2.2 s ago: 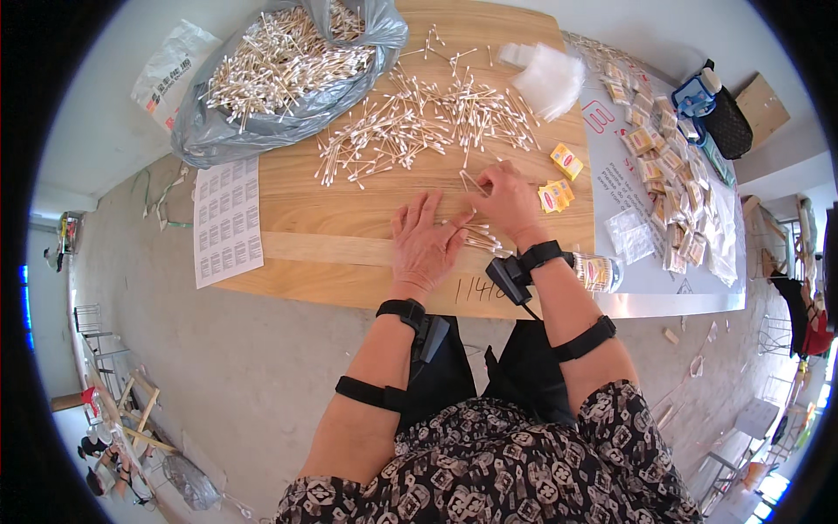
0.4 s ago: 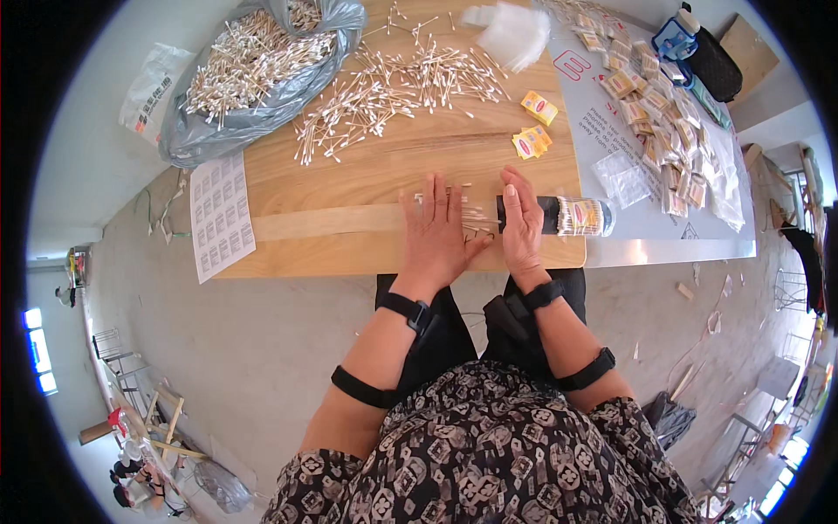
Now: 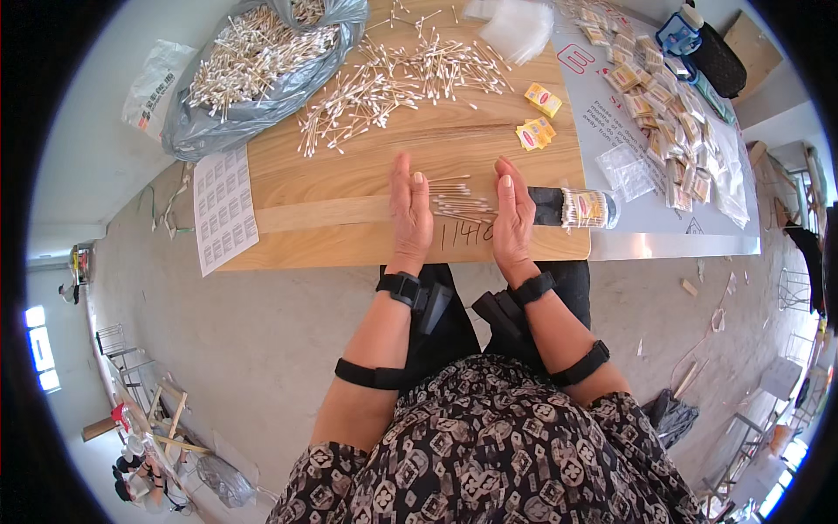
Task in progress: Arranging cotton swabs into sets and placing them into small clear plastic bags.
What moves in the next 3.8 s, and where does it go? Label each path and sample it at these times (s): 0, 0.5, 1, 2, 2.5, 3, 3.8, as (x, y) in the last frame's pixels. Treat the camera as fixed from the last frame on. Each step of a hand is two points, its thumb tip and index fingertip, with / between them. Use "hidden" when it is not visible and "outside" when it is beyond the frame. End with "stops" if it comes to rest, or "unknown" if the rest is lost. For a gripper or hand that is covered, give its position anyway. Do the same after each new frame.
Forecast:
bunch of wooden cotton swabs: (458, 199) (463, 194) (466, 196) (474, 194) stops
left hand: (425, 177)/(408, 153) (457, 182)/(442, 152) (458, 185)/(436, 151) (489, 220)/(466, 168) (494, 216)/(479, 167) (456, 175)/(438, 146) (491, 213)/(474, 169)
right hand: (506, 178)/(498, 164) (499, 164)/(487, 152) (513, 163)/(496, 152) (520, 161)/(504, 151) (526, 162)/(502, 152) (517, 160)/(499, 149) (496, 212)/(489, 179)

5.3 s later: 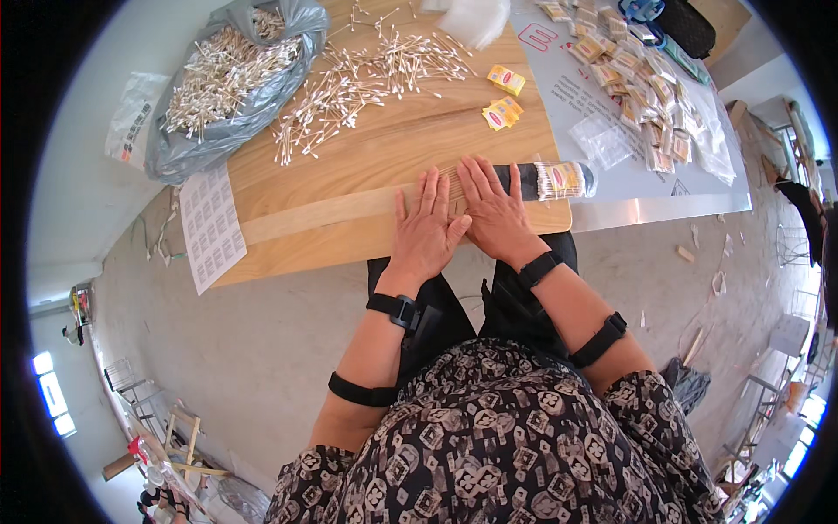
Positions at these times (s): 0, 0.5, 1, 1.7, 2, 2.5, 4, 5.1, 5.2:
bunch of wooden cotton swabs: (453, 186) (456, 185) (483, 183) (522, 181) (523, 182) (547, 182) hidden hidden hidden
right hand: (457, 215)/(465, 166) (457, 218)/(466, 168) (540, 193)/(555, 152) (544, 195)/(555, 159) (586, 160)/(568, 158) (574, 161)/(554, 159) (560, 170)/(564, 157) stops

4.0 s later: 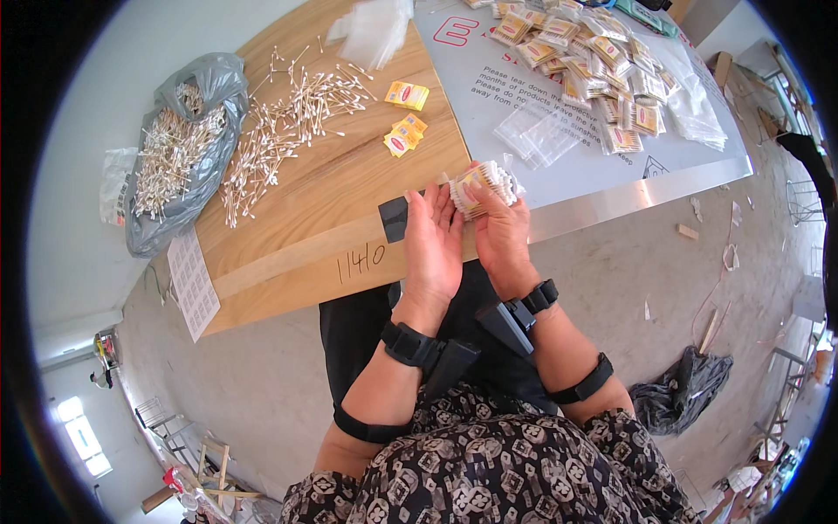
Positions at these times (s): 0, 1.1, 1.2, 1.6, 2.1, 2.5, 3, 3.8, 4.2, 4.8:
clear swab packet with yellow label: (482, 187) (499, 183) (499, 183) (500, 182) (500, 181) (502, 181) (502, 181) (546, 206) (461, 221) (390, 225)
left hand: (403, 190)/(438, 181) (412, 182)/(443, 177) (412, 177)/(445, 176) (426, 174)/(455, 170) (432, 183)/(452, 170) (431, 189)/(448, 181) (434, 185)/(452, 179) (499, 216)/(517, 178) (435, 233)/(442, 222) (373, 231)/(373, 227)
right hand: (477, 183)/(485, 165) (486, 179)/(489, 162) (485, 178)/(488, 161) (488, 175)/(486, 161) (494, 169)/(486, 162) (495, 169)/(487, 161) (490, 171)/(485, 162) (546, 184)/(537, 180) (467, 191)/(452, 195) (396, 229)/(390, 211)

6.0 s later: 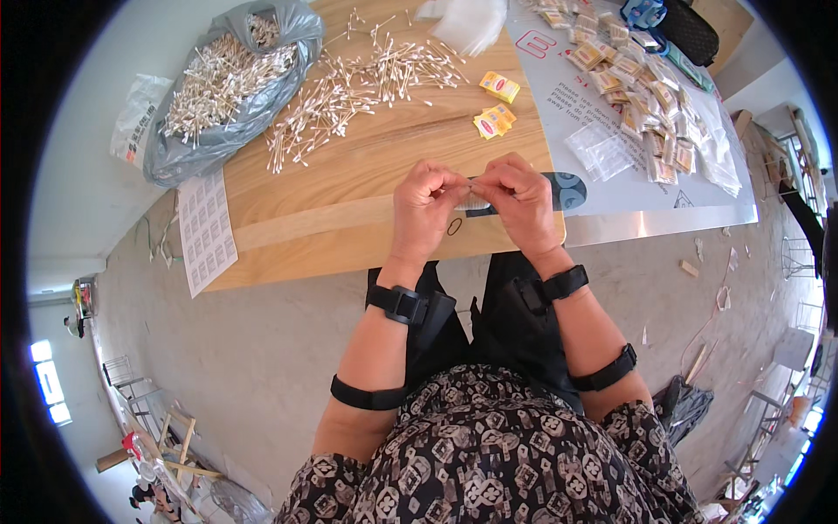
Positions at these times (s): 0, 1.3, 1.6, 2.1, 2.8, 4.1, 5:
clear swab packet with yellow label: (473, 198) (473, 200) (470, 200) (472, 204) (470, 201) (458, 199) (464, 184)
left hand: (466, 191)/(465, 182) (467, 190)/(467, 186) (453, 185)/(456, 180) (468, 193)/(471, 189) (448, 189)/(450, 182) (436, 188)/(435, 187) (460, 202)/(457, 193)
right hand: (477, 190)/(481, 185) (483, 192)/(483, 190) (487, 187)/(485, 184) (480, 194)/(480, 193) (486, 188)/(486, 187) (481, 197)/(476, 184) (492, 187)/(492, 202)

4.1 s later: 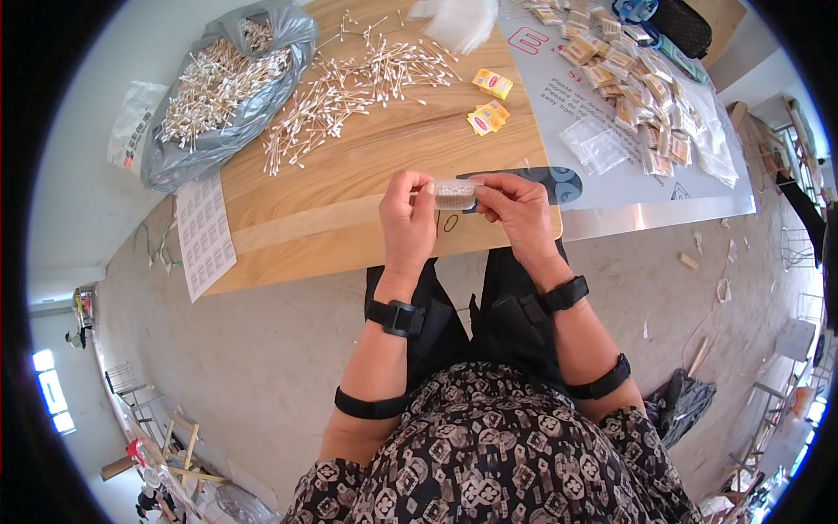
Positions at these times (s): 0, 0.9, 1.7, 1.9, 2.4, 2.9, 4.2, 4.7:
clear swab packet with yellow label: (453, 195) (458, 180) (458, 166) (464, 165) (474, 187) (495, 194) (555, 151) (631, 103)
left hand: (431, 185)/(430, 184) (455, 199)/(452, 189) (470, 201)/(467, 190) (471, 204)/(468, 196) (472, 197)/(460, 149) (505, 219)/(496, 182) (431, 191)/(425, 195) (427, 201)/(423, 201)
right hand: (476, 193)/(471, 180) (487, 182)/(487, 198) (480, 202)/(490, 205) (486, 203)/(494, 204) (492, 212)/(501, 207) (497, 203)/(499, 197) (568, 171)/(572, 183) (618, 107)/(616, 108)

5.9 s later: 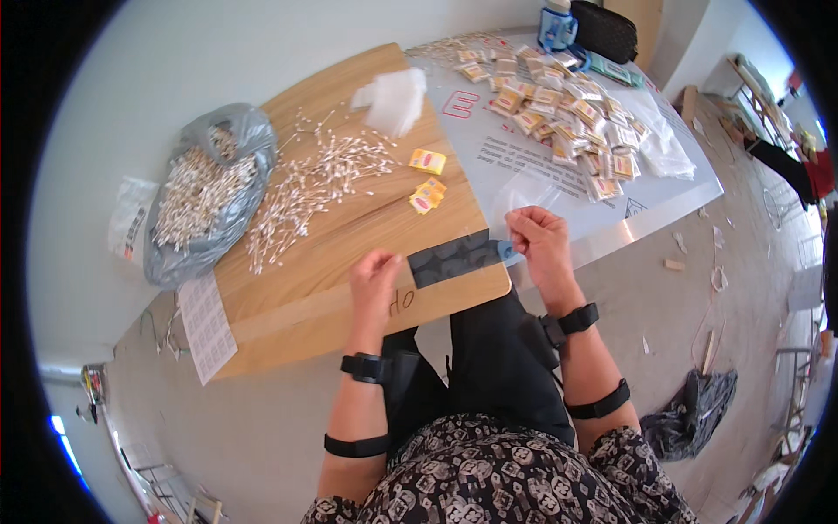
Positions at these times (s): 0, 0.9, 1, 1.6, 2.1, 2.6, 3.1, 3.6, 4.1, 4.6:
small empty clear plastic bag: (519, 210) (436, 277) (439, 276) (469, 259) (519, 212) (526, 217) (517, 237) (496, 242) (497, 241) (512, 239)
left hand: (400, 260)/(397, 261) (432, 285)/(428, 282) (440, 286)/(435, 280) (457, 270)/(465, 254) (511, 216)/(510, 213) (508, 213)/(509, 210) (494, 219)/(496, 216) (471, 228)/(467, 224) (342, 268)/(335, 263) (322, 288)/(314, 280)
right hand: (511, 212)/(510, 218) (452, 289)/(458, 291) (450, 296)/(460, 295) (473, 285)/(485, 284) (525, 239)/(530, 246) (531, 233)/(532, 238) (520, 249)/(520, 254) (488, 264)/(494, 267) (497, 245)/(503, 250) (390, 197)/(400, 181)

